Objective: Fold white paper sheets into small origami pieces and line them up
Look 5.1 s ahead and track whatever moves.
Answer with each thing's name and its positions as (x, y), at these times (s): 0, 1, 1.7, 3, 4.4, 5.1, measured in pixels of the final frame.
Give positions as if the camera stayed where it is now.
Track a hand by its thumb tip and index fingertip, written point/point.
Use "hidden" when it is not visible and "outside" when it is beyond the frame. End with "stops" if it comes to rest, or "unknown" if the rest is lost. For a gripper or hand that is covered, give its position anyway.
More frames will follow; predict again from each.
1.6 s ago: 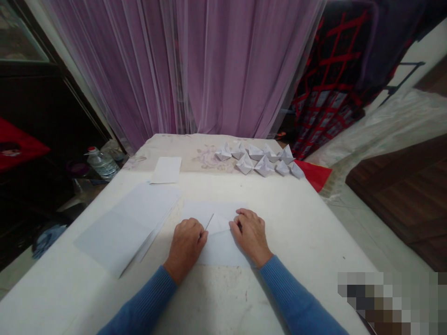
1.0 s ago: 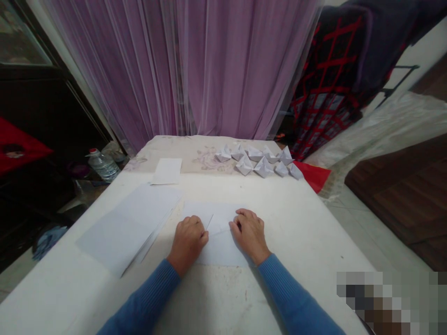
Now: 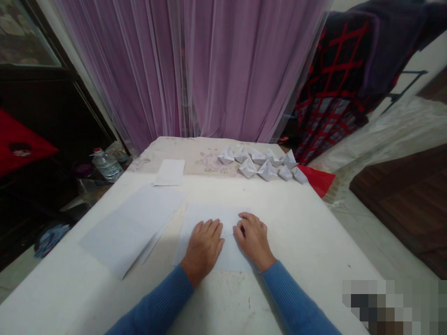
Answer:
folded white origami paper: (225, 230) (225, 230) (218, 227) (231, 226) (225, 216) (225, 217)
left hand: (222, 237)/(225, 226) (216, 249)/(223, 231) (209, 252)/(213, 234) (224, 238)/(225, 222) (222, 211)/(221, 217) (219, 214)/(221, 218)
right hand: (238, 227)/(238, 232) (240, 228)/(236, 227) (220, 230)/(230, 227) (242, 228)/(245, 225) (232, 215)/(230, 209) (234, 217)/(236, 217)

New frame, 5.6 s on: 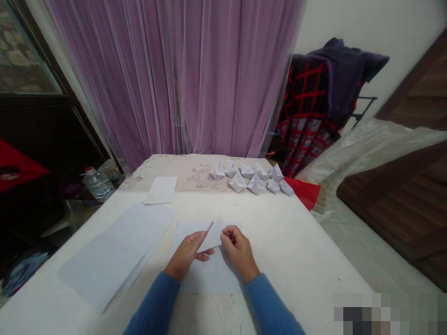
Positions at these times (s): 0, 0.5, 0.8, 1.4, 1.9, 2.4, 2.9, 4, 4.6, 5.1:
folded white origami paper: (213, 236) (214, 239) (216, 240) (217, 240) (217, 240) (219, 238) (220, 238) (216, 240) (220, 242) (223, 241)
left hand: (210, 232)/(215, 236) (216, 241)/(218, 235) (219, 247)/(219, 238) (215, 244)/(216, 240) (209, 243)/(212, 229) (213, 240)/(214, 230) (214, 241)/(215, 228) (208, 246)/(208, 221) (209, 247)/(213, 223) (212, 248)/(216, 229)
right hand: (222, 235)/(223, 235) (220, 236)/(218, 234) (217, 238)/(220, 235) (221, 237)/(218, 238) (223, 238)/(220, 240) (226, 242)/(221, 233) (222, 239)/(219, 236) (226, 246)/(216, 229) (229, 245)/(218, 229) (225, 244)/(217, 231)

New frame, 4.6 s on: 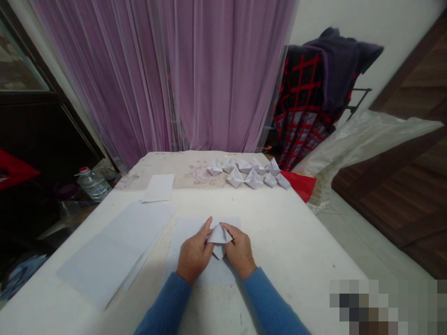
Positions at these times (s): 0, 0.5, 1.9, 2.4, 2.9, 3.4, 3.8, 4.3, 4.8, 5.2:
folded white origami paper: (219, 236) (222, 236) (213, 235) (214, 242) (218, 248) (221, 243) stops
left hand: (208, 242)/(211, 218) (210, 243)/(215, 224) (208, 232)/(207, 245) (204, 240)/(205, 252) (207, 246)/(206, 258) (212, 243)/(216, 231) (212, 246)/(215, 247) (210, 245)/(207, 244) (208, 242)/(205, 244) (216, 249)/(221, 238)
right hand: (227, 240)/(217, 224) (223, 238)/(216, 226) (223, 242)/(219, 226) (225, 234)/(219, 225) (219, 233)/(217, 237) (225, 228)/(222, 235) (231, 238)/(221, 236) (227, 239)/(227, 245) stops

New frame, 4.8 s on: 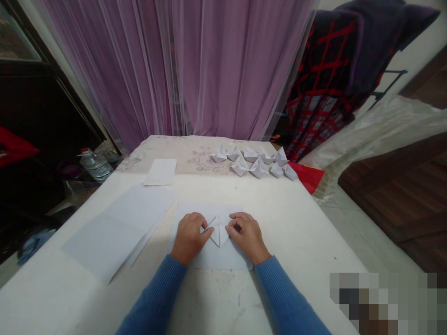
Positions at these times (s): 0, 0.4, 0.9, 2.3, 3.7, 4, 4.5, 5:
left hand: (209, 227)/(206, 228) (217, 234)/(222, 224) (220, 243)/(223, 221) (223, 259)/(226, 240) (221, 230)/(224, 217) (220, 235)/(223, 218) (217, 251)/(222, 231) (227, 241)/(227, 223)

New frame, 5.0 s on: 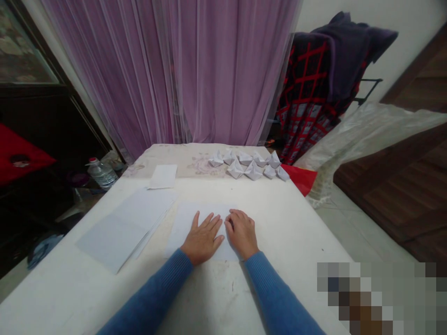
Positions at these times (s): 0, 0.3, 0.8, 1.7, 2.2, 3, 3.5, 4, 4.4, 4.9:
folded white origami paper: (222, 226) (223, 226) (220, 226) (215, 227) (216, 227) (219, 225) (215, 226) stops
left hand: (223, 236)/(223, 221) (225, 235)/(226, 221) (218, 246)/(223, 230) (209, 249)/(214, 235) (211, 242)/(212, 235) (216, 237)/(218, 222) (211, 256)/(218, 240) (203, 236)/(208, 220) (213, 235)/(214, 221) (214, 239)/(215, 225)
right hand: (229, 221)/(226, 222) (229, 221)/(228, 218) (228, 222)/(228, 215) (229, 222)/(228, 215) (228, 222)/(228, 215) (228, 222)/(228, 215) (228, 222)/(228, 215) (232, 224)/(225, 220) (225, 224)/(220, 217) (217, 228)/(213, 217)

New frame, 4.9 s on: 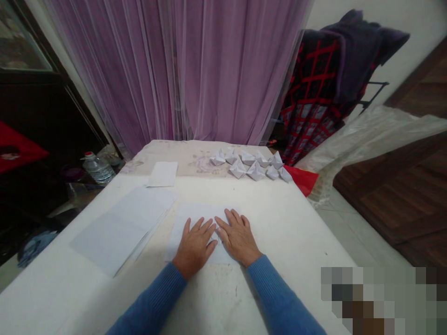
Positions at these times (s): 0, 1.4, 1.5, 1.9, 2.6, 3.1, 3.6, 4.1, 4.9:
left hand: (216, 241)/(217, 226) (215, 238)/(215, 234) (215, 238)/(215, 234) (209, 238)/(212, 228) (218, 247)/(220, 232) (210, 237)/(213, 224) (207, 237)/(211, 221) (210, 236)/(213, 223) (211, 231)/(214, 231)
right hand: (220, 229)/(215, 218) (220, 228)/(216, 218) (220, 228)/(216, 219) (224, 236)/(221, 221) (222, 235)/(219, 221) (223, 236)/(219, 222) (222, 238)/(219, 220) (220, 247)/(217, 222) (219, 234)/(216, 235)

